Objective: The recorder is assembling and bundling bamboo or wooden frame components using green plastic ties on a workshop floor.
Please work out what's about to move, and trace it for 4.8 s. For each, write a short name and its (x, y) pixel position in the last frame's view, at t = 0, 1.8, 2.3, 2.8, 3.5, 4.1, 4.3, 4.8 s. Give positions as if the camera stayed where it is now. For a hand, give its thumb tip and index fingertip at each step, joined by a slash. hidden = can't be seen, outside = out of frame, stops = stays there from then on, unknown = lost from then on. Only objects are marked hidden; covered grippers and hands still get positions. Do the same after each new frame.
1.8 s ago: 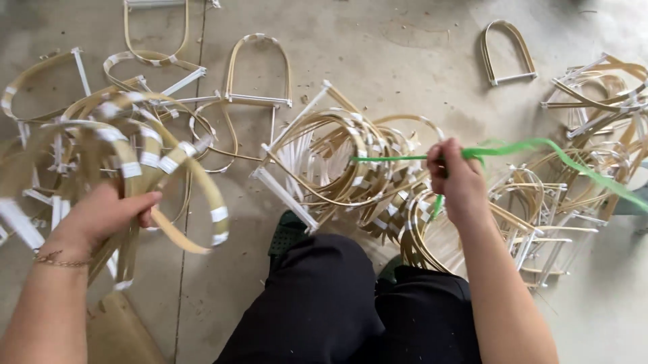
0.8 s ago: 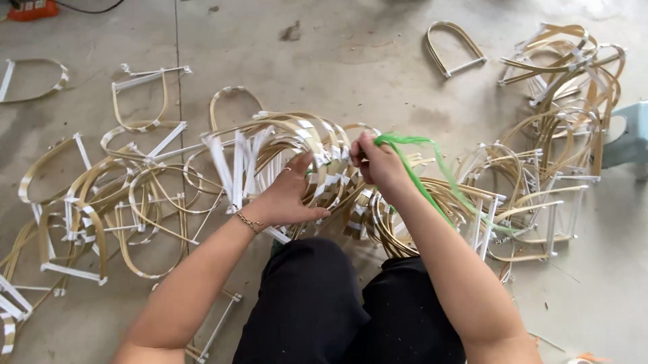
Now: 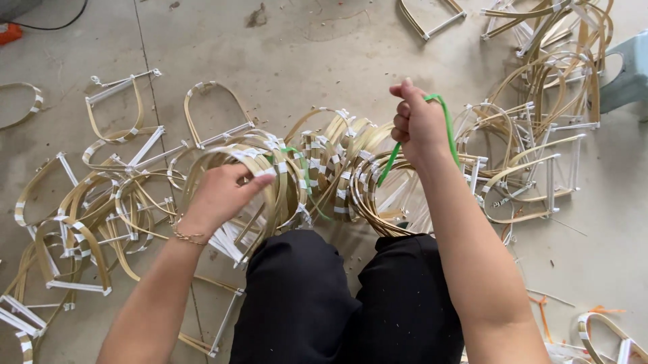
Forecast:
large bundle of bamboo frames: (344, 177) hidden hidden (374, 138) (360, 154) (353, 149) (339, 155) (311, 146)
green plastic tie: (435, 99) hidden hidden (453, 156) (425, 161) (418, 157) (398, 144) (393, 122)
U-shaped bamboo frame: (202, 313) (133, 341) (105, 294) (69, 322) hidden hidden hidden hidden
bunch of taped bamboo frames: hidden hidden (112, 265) (25, 308) (171, 255) (17, 235) (150, 214) (162, 233)
left hand: (264, 169)/(259, 174) (129, 293)/(115, 301) (129, 254)/(125, 254) (11, 326)/(4, 320) (192, 208)/(186, 212) (129, 231)/(131, 224) (176, 239)/(174, 232) (203, 273)/(205, 272)

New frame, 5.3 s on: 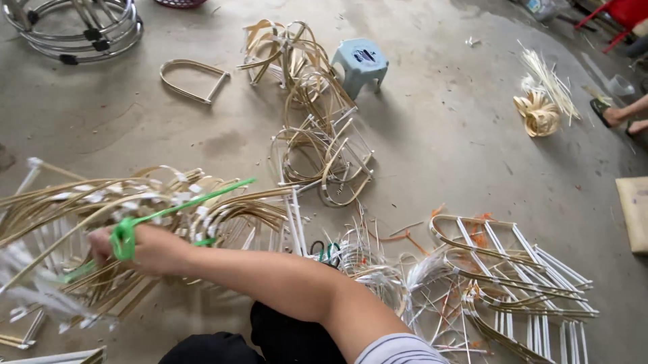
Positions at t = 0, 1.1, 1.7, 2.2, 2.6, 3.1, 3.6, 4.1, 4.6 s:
large bundle of bamboo frames: (152, 227) (169, 257) (159, 280) (126, 283) (171, 268) (191, 249) (207, 235) (164, 272) (155, 276)
green plastic tie: (126, 235) (189, 194) (143, 215) (141, 213) (216, 212) (235, 185) (250, 163) (222, 206) (221, 210)
right hand: (100, 230)/(105, 259) (156, 205)/(154, 206) (143, 231)/(128, 228) (134, 213)/(158, 237) (209, 186)/(234, 213) unknown

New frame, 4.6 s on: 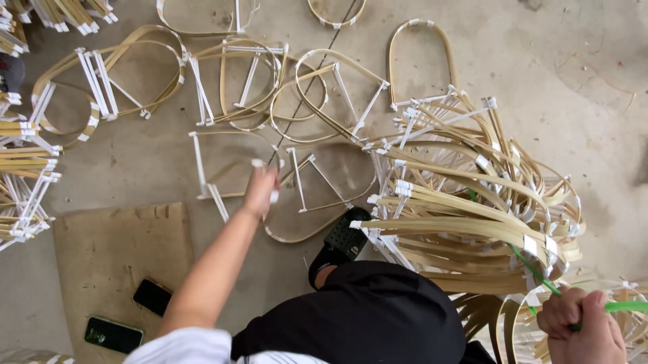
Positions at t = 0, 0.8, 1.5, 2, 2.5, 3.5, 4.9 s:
large bundle of bamboo frames: (476, 207) (475, 210) (484, 213) (481, 211) (494, 215) (497, 226) (559, 266)
green plastic tie: (607, 306) (606, 308) (614, 313) (615, 311) (627, 337) outside (575, 239)
bunch of taped bamboo frames: (235, 174) (229, 170) (224, 167) (221, 174) (319, 160) (289, 187) (483, 140)
U-shaped bamboo frame: (319, 192) (319, 192) (319, 192) (319, 192) (319, 192) (319, 211) hidden
left hand: (276, 167)/(276, 170) (265, 189)/(265, 183) (232, 208)/(235, 209) (246, 215)/(245, 207) (357, 186)/(358, 184) (276, 229)/(278, 229) (469, 180)/(499, 171)
right hand: (603, 293)/(572, 321) (602, 295)/(569, 319) (615, 300)/(580, 328) (615, 296)/(577, 324) outside/(621, 347) outside/(614, 330) (574, 230)/(524, 216)

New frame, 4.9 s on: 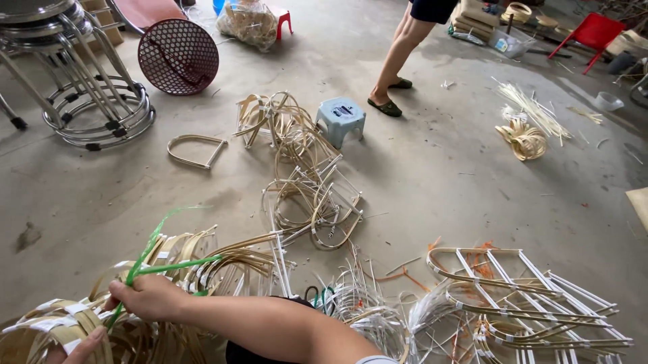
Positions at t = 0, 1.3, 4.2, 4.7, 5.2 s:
large bundle of bamboo frames: (162, 278) (176, 279) (183, 270) (162, 280) (149, 311)
green plastic tie: (132, 275) (131, 273) (155, 258) (159, 252) (184, 220)
bunch of taped bamboo frames: (56, 329) (73, 319) hidden hidden outside
left hand: (102, 333)/(105, 304) (120, 319)/(113, 298) unknown
right hand: (109, 286)/(108, 309) (113, 285)/(117, 307) (120, 282)/(128, 285) (132, 262)/(130, 285) (161, 215)/(145, 243)

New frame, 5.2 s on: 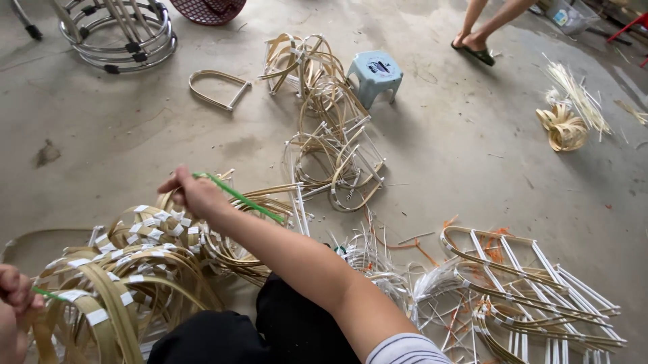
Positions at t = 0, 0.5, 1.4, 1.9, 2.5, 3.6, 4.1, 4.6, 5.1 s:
large bundle of bamboo frames: (162, 263) (113, 273) (148, 258) (115, 266) (118, 258) (129, 254) (125, 253) (141, 246) (158, 238)
green plastic tie: (202, 177) (177, 134) (199, 200) (166, 209) (199, 228) (209, 223) (212, 220) (225, 209) (241, 201)
bunch of taped bamboo frames: (96, 308) (14, 314) hidden hidden hidden hidden hidden hidden hidden
left hand: outside/(14, 300) outside (124, 247)/(141, 268) (148, 218)/(152, 205) outside/(69, 363) outside outside outside outside
right hand: (180, 171)/(162, 197) (157, 113)/(141, 136) (182, 191)/(178, 210) (171, 239)/(160, 238) (184, 221)/(196, 234) (197, 215)/(210, 227) (198, 210)/(210, 223) (213, 198)/(223, 210) (230, 189)/(240, 203)

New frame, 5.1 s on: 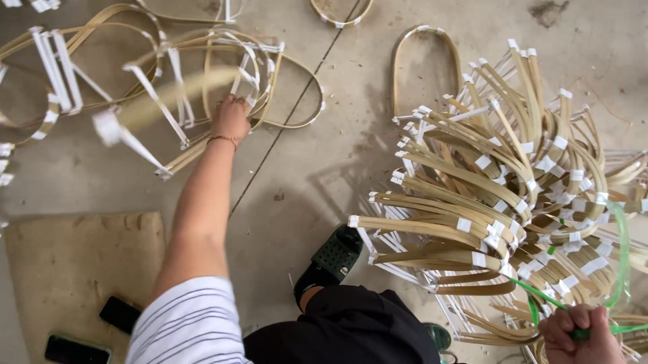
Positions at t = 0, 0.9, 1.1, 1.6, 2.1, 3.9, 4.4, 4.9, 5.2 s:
large bundle of bamboo frames: (506, 197) (534, 202) (534, 201) (537, 223) (583, 251) (551, 229) (553, 236) (534, 215) (595, 273)
green plastic tie: (587, 330) (591, 332) (596, 329) (573, 278) (529, 238) (520, 198) (527, 220) (496, 208) (501, 267)
bunch of taped bamboo frames: (192, 101) (253, 115) (262, 126) (262, 147) (468, 194) hidden hidden (446, 203) (452, 285)
left hand: (241, 112)/(244, 103) (256, 163)/(261, 166) (265, 171)/(266, 170) (290, 162)/(287, 164) (476, 236)/(477, 215) unknown
right hand: (606, 315)/(585, 330) (599, 311)/(581, 321) (600, 308)/(581, 319) (568, 264)/(541, 272) (519, 232)/(485, 231) (514, 195)/(466, 192) (531, 208)/(478, 200) (519, 234)/(506, 208) (462, 265)/(477, 230)

